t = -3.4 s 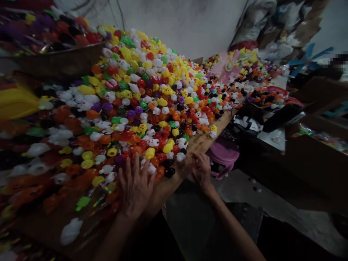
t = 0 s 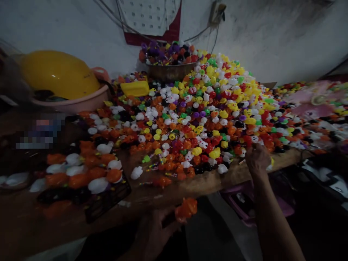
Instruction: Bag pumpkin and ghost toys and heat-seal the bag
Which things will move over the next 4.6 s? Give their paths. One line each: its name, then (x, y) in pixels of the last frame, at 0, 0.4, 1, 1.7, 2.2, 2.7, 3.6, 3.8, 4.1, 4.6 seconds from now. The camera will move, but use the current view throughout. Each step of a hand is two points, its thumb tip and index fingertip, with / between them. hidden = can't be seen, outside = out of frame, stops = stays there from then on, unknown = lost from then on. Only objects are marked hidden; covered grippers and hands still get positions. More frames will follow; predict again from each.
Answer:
orange pumpkin toy: (186, 210) (184, 213) (181, 191) (184, 178) (186, 183) (200, 190) (216, 163) (220, 168) (195, 166) (107, 205)
orange pumpkin and yellow toy bunch: hidden hidden hidden hidden hidden hidden hidden hidden (222, 168) (128, 204)
left hand: (183, 216)/(183, 222) (182, 220)/(183, 226) (182, 203)/(183, 209) (188, 191)/(190, 196) (195, 195)/(193, 198) (203, 198)/(206, 204) (220, 173)/(217, 179) (224, 178)/(221, 183) (202, 185)/(204, 180) (119, 221)/(130, 215)
right hand: (249, 146)/(248, 144) (241, 144)/(237, 142) (237, 148)/(232, 142) (244, 138)/(243, 135) (221, 138)/(220, 135) (234, 145)/(236, 140) (269, 140)/(256, 142) (268, 148)/(264, 154) (232, 181)/(231, 183) (132, 219)/(133, 229)

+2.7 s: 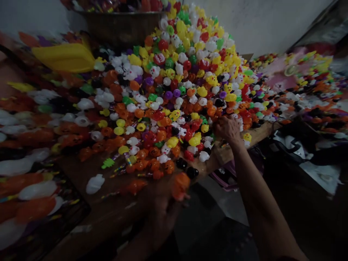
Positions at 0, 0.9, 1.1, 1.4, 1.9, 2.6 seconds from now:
orange pumpkin toy: (181, 186) (197, 151) (202, 157) (169, 164) (30, 255) outside
orange pumpkin and yellow toy bunch: hidden hidden hidden (204, 159) (74, 238) (92, 211)
left hand: (184, 196)/(188, 198) (202, 163)/(200, 167) (206, 169)/(203, 172) (177, 190)/(183, 177) outside/(83, 249) outside
right hand: (217, 126)/(218, 120) (251, 118)/(238, 121) (252, 127)/(247, 134) (215, 176)/(214, 174) outside (72, 253)/(86, 234)

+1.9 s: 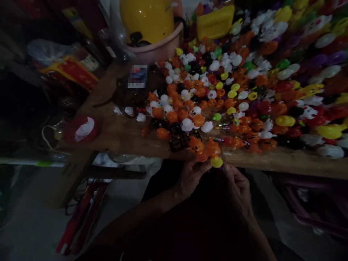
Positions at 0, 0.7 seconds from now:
orange pumpkin toy: (196, 146) (161, 160)
left hand: (214, 162)/(213, 162) (169, 161)/(174, 157)
right hand: (223, 165)/(215, 173) (202, 161)/(203, 157)

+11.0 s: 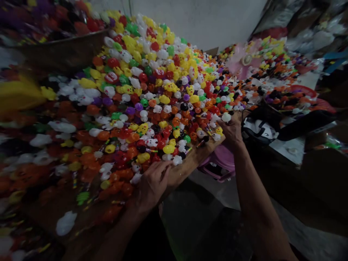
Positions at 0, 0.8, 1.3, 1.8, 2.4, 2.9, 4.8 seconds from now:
white ghost toy: hidden (49, 238) outside outside outside outside outside
pale green round toy: hidden (91, 231) outside outside outside outside outside
small red toy: hidden (90, 212) outside outside outside outside hidden
left hand: (167, 166)/(172, 162) (67, 257)/(78, 241) outside outside outside outside outside
right hand: (216, 120)/(219, 120) outside/(92, 237) outside outside outside outside outside

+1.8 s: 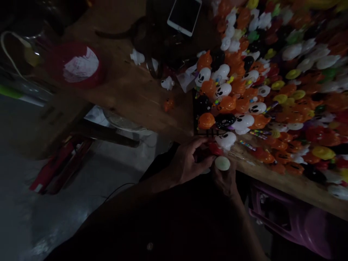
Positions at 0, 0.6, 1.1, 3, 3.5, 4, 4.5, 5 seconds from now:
white ghost toy: (226, 140) (216, 151) (230, 152) (199, 138) (195, 135) (206, 138) stops
pale green round toy: (222, 163) (222, 171) (222, 170) (215, 160) (248, 175) (272, 195) (262, 179) (251, 166)
small red toy: (215, 148) (210, 158) (214, 152) hidden (262, 155) (262, 155) (244, 160) (236, 156)
orange pumpkin toy: hidden hidden hidden (261, 157) (261, 157) (261, 157) (254, 151) (244, 146)
left hand: (213, 157)/(215, 142) (214, 164)/(213, 154) (218, 160)/(218, 150) (193, 142)/(191, 136) (189, 142)/(186, 140) (248, 149)/(249, 148) (252, 172)/(241, 171) (223, 167)/(219, 160)
right hand: (208, 160)/(207, 160) (208, 165)/(211, 168) (211, 164)/(215, 169) (215, 157)/(210, 147) (251, 179)/(247, 172) (258, 181)/(257, 175) (244, 168)/(234, 165) (227, 161)/(229, 162)

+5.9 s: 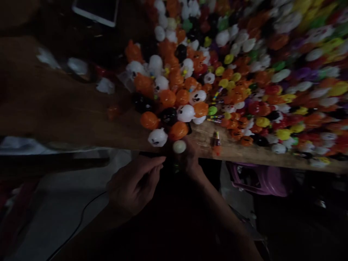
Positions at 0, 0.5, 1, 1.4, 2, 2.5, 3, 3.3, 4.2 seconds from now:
pale green round toy: (179, 146) (184, 147) (302, 179) (297, 164) (299, 162) (228, 148) (202, 139) (198, 141) (230, 160)
white ghost toy: hidden hidden hidden hidden (287, 141) (232, 129) (204, 124) (198, 127) hidden
left hand: (160, 164)/(168, 158) (185, 182)/(197, 181) (243, 144)/(248, 136) (231, 125)/(229, 124) (225, 129)/(233, 124) (212, 203)/(222, 203) (167, 134)/(184, 126) (190, 129)/(202, 116) (230, 139)/(238, 129)
right hand: (178, 143)/(174, 143) (181, 150)/(179, 134) (297, 177)/(287, 170) (293, 165)/(295, 156) (283, 159)/(278, 158) (214, 144)/(213, 144) (192, 137)/(193, 143) (191, 139)/(190, 141) (221, 151)/(217, 143)

